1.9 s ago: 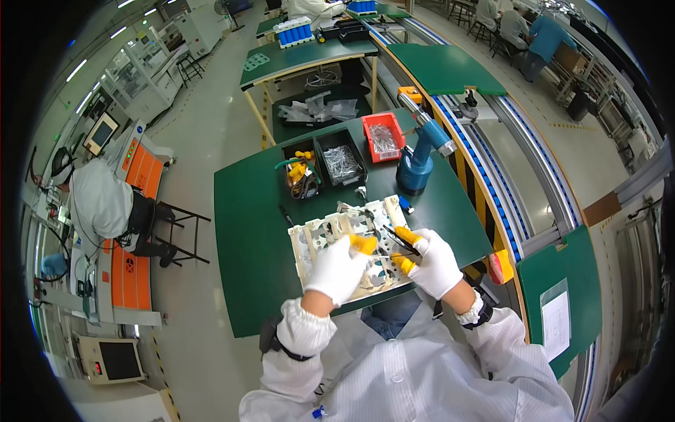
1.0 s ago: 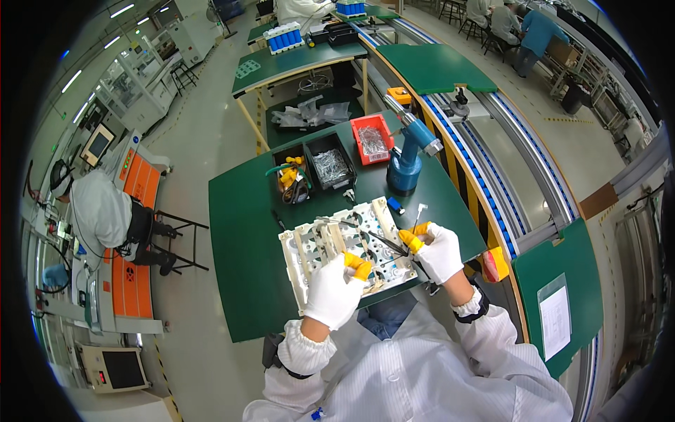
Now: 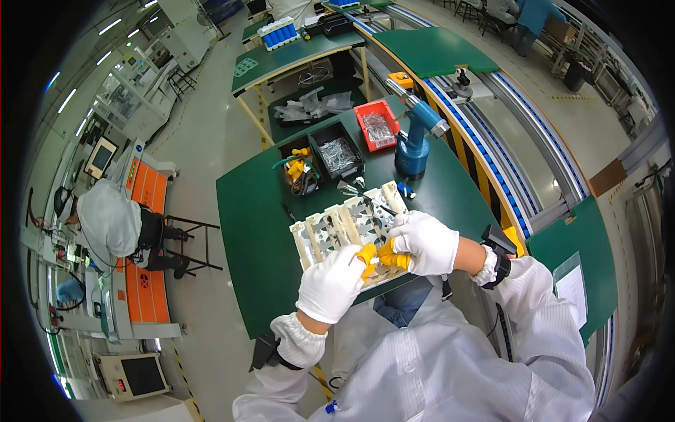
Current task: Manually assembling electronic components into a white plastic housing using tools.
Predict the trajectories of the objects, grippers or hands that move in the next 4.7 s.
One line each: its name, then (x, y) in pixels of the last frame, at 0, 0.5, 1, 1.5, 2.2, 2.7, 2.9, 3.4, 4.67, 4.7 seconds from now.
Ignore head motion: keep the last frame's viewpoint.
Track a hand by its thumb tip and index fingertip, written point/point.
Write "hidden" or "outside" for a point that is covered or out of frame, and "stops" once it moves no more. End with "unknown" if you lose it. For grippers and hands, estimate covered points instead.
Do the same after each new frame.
left hand: (363, 269)/(361, 255) (365, 265)/(371, 263) (366, 280)/(348, 231) (378, 264)/(354, 226) (380, 263)/(356, 225) (377, 271)/(358, 232) (383, 271)/(364, 232) (378, 262)/(361, 232) stops
right hand: (397, 259)/(398, 255) (400, 260)/(394, 252) (406, 263)/(403, 261) (408, 265)/(407, 259) (314, 135)/(313, 130) (331, 153)/(332, 151) (338, 145)/(338, 143) (377, 254)/(363, 247) (448, 151)/(451, 142) (442, 145)/(446, 136)

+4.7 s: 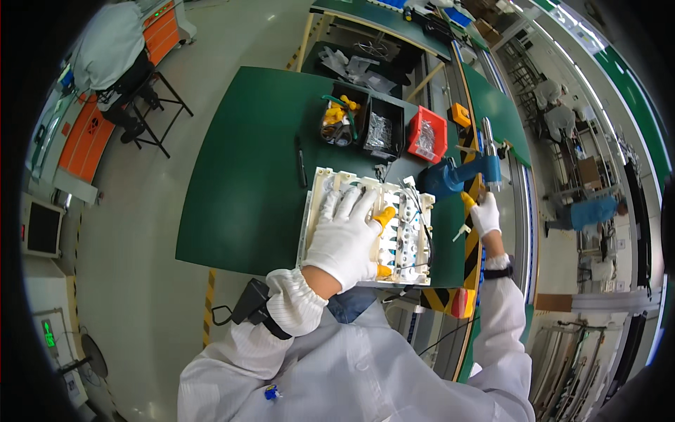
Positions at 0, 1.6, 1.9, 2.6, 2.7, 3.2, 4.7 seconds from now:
blue pneumatic rivet gun: (464, 172) (449, 274) (506, 225) (450, 165) (449, 164) (480, 227) (505, 234)
left hand: (378, 262)/(376, 223) (384, 253)/(383, 221) (383, 262)/(386, 244) (375, 283)/(390, 270) (374, 282)/(391, 267) (366, 281)/(376, 270) (398, 233)/(400, 226)
right hand: (470, 194)/(477, 190) (444, 297)/(440, 287) (506, 207)/(497, 202) (445, 138)/(445, 135) (445, 139)/(445, 138) (486, 203)/(486, 193) (423, 256)/(421, 244)

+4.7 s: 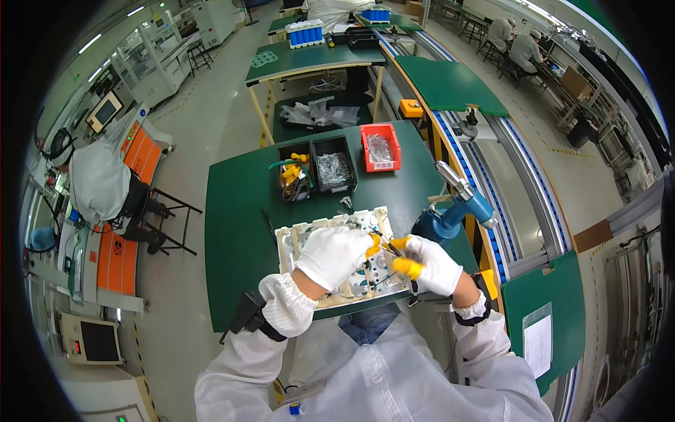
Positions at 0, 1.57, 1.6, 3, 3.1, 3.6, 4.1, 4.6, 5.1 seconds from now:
black wire harness with white connectors: (394, 250) (382, 259) (382, 260) (394, 262) (396, 262) (384, 254) (375, 244) (370, 245) (371, 249)
left hand: (361, 252)/(362, 245) (369, 305)/(352, 289) (370, 304)/(352, 289) (370, 303)/(359, 300) (372, 302)/(362, 299) (372, 296)/(361, 291) stops
right hand: (391, 263)/(391, 253) (376, 268)/(385, 259) (378, 269)/(386, 259) (345, 161)/(343, 156) (348, 158)/(346, 153) (355, 254)/(349, 247) (375, 259)/(369, 252) (374, 255)/(363, 246) (373, 266)/(369, 258)

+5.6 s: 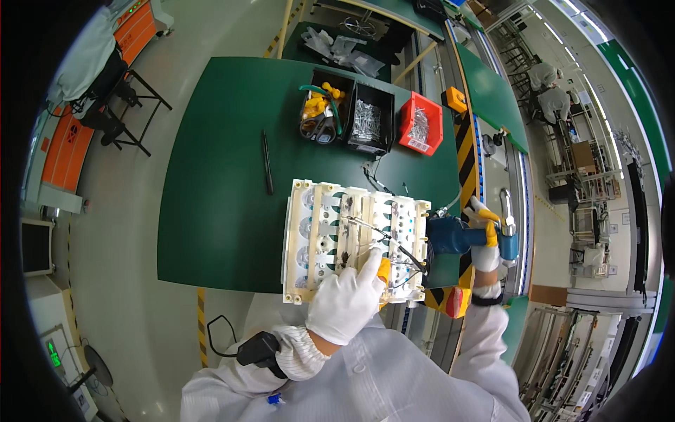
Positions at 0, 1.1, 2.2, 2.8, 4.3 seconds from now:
blue pneumatic rivet gun: (477, 237) (445, 264) (452, 172) (482, 239) (486, 252)
black wire harness with white connectors: (411, 258) (404, 239) (403, 262) (427, 263) (418, 282)
left hand: (372, 291)/(372, 275) (386, 281)/(380, 256) (365, 299)/(363, 281) (372, 310)/(382, 286) (351, 294)/(356, 281)
right hand: (492, 223)/(485, 215) (447, 284)/(450, 274) (447, 143)/(445, 143) (474, 211)/(477, 199) (383, 281)/(367, 272)

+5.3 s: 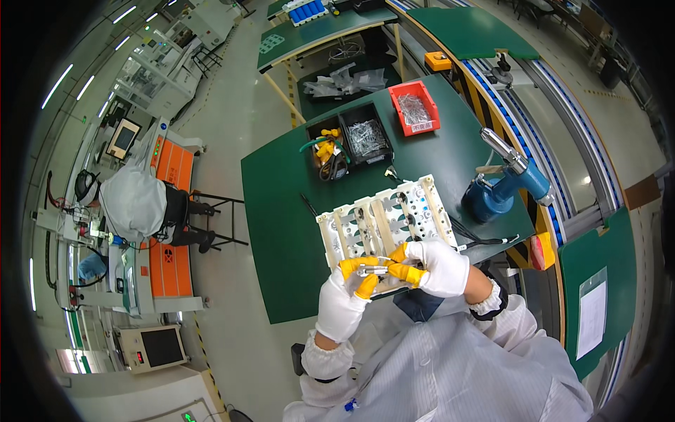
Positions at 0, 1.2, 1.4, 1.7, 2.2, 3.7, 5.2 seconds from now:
black wire harness with white connectors: (406, 265) (413, 256) (414, 253) (404, 258) (393, 265) (398, 247) (394, 270)
left hand: (374, 275)/(369, 264) (373, 267)/(372, 279) (370, 265)/(373, 274) (373, 264)/(376, 273) (360, 272)/(368, 282) (370, 261)/(368, 252) (358, 280)/(354, 274)
right hand: (395, 273)/(393, 269) (401, 260)/(396, 253) (405, 262)/(399, 251) (396, 267)/(392, 254) (386, 278)/(382, 269) (385, 261)/(385, 253) (385, 280)/(382, 272)

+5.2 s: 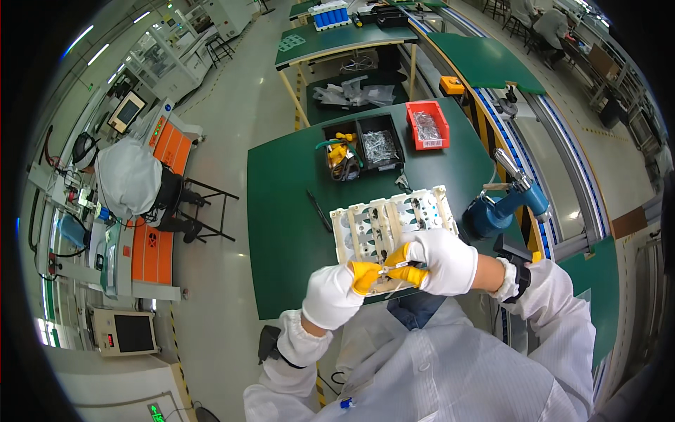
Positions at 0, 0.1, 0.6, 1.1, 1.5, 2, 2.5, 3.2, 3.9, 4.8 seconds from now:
black wire harness with white connectors: (412, 265) (409, 265) (421, 248) (415, 262) (412, 262) (421, 255) (414, 266) (410, 272) (406, 271) (393, 270)
left hand: (372, 274)/(368, 269) (367, 261)/(374, 273) (384, 268)/(385, 266) (388, 276)/(390, 271) (371, 266)/(387, 274) (371, 268)/(381, 277) (391, 320)/(373, 296) (408, 321)/(385, 308) (404, 316)/(387, 305) (380, 317)/(363, 307)
right hand: (400, 276)/(397, 268) (404, 267)/(397, 259) (400, 257)/(392, 244) (402, 273)/(401, 262) (412, 260)/(406, 255) (402, 267)/(402, 262) (404, 276)/(408, 271) (414, 283)/(409, 272) (401, 274)/(397, 263) (390, 279)/(393, 271)

